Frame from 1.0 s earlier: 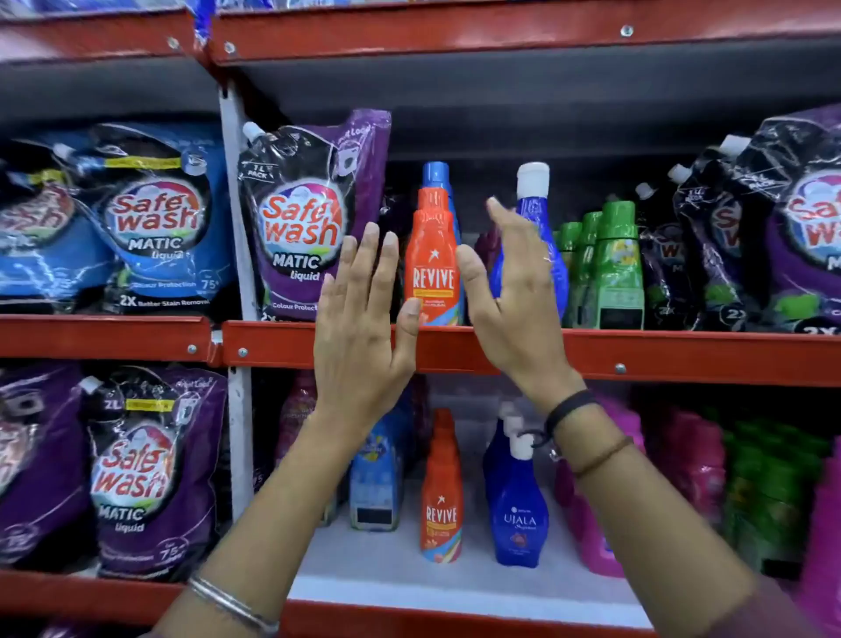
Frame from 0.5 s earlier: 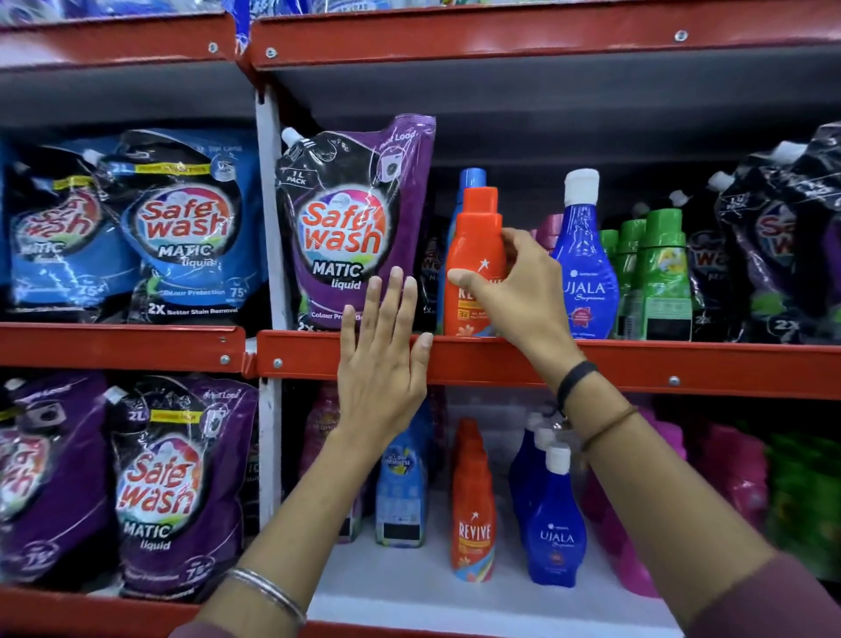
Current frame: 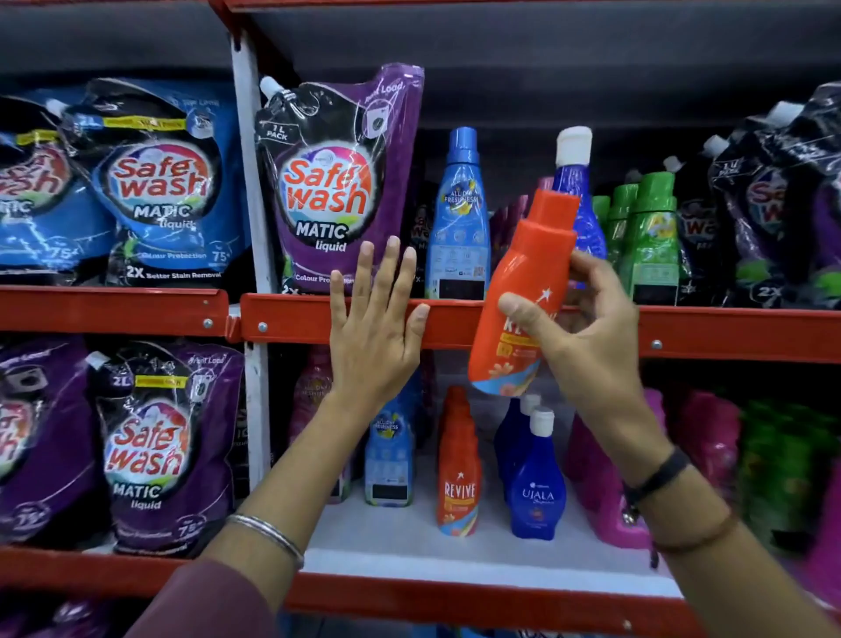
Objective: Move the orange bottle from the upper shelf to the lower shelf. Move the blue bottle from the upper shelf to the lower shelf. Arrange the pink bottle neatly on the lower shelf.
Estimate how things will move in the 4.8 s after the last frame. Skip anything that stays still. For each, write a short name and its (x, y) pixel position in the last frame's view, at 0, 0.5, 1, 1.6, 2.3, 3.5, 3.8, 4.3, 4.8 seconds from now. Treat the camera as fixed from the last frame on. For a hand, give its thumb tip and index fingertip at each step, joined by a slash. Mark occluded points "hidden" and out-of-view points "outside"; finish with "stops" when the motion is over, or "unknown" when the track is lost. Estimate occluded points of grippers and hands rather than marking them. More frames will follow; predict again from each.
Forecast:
orange Revive bottle: (526, 295) (483, 484) (459, 505) (463, 513) stops
blue Ujala bottle: (578, 210) (578, 210) (578, 210) (578, 210) (614, 203) (557, 506) stops
pink Vanish bottle: (829, 553) (829, 553) (829, 553) (829, 553) (829, 553) (829, 553) (829, 553) (829, 553) outside
left hand: (420, 299)/(404, 248) (452, 304)/(440, 255) (452, 305)/(440, 256) (482, 310)/(464, 257) (510, 310)/(488, 258) (510, 309)/(488, 257) (510, 309)/(488, 259) (561, 303)/(539, 249) (581, 299)/(561, 248)
right hand: (500, 298)/(547, 251) (467, 494)/(498, 451) (440, 514)/(474, 470) (609, 315)/(620, 307) (602, 210)/(618, 187) (551, 517)/(559, 480) (545, 517)/(552, 481) (637, 494)/(647, 461) (821, 509)/outside

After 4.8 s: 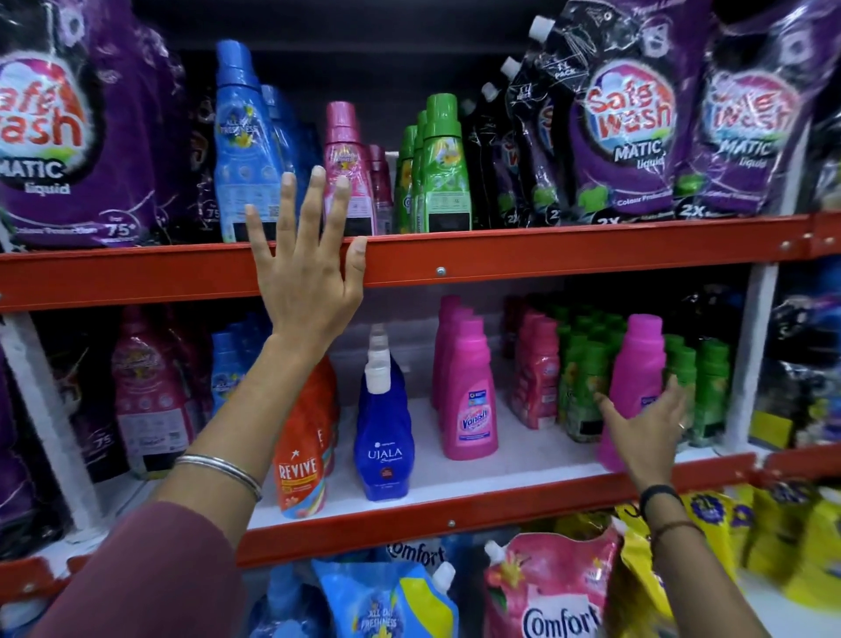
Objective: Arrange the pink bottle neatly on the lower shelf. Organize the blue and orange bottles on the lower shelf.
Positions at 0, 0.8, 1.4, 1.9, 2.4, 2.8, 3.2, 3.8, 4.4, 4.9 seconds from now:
pink Vanish bottle: (635, 392) (513, 383) (475, 407) (484, 410) (492, 408) (482, 407) stops
left hand: (359, 231)/(338, 179) (357, 241)/(337, 186) (358, 240)/(340, 187) (468, 402)/(463, 353) (480, 421)/(476, 395) (447, 422)/(458, 398) (408, 445)/(413, 406) (338, 439)/(364, 415) (243, 469)/(260, 420) (232, 463)/(275, 423)
right hand: (602, 397)/(672, 378) (486, 402)/(546, 374) (449, 421)/(512, 402) (525, 405)/(505, 399) (540, 409)/(509, 406) (536, 416)/(504, 408) (495, 447)/(470, 424) (438, 431)/(409, 433) (353, 464)/(336, 441) (337, 442)/(319, 435)

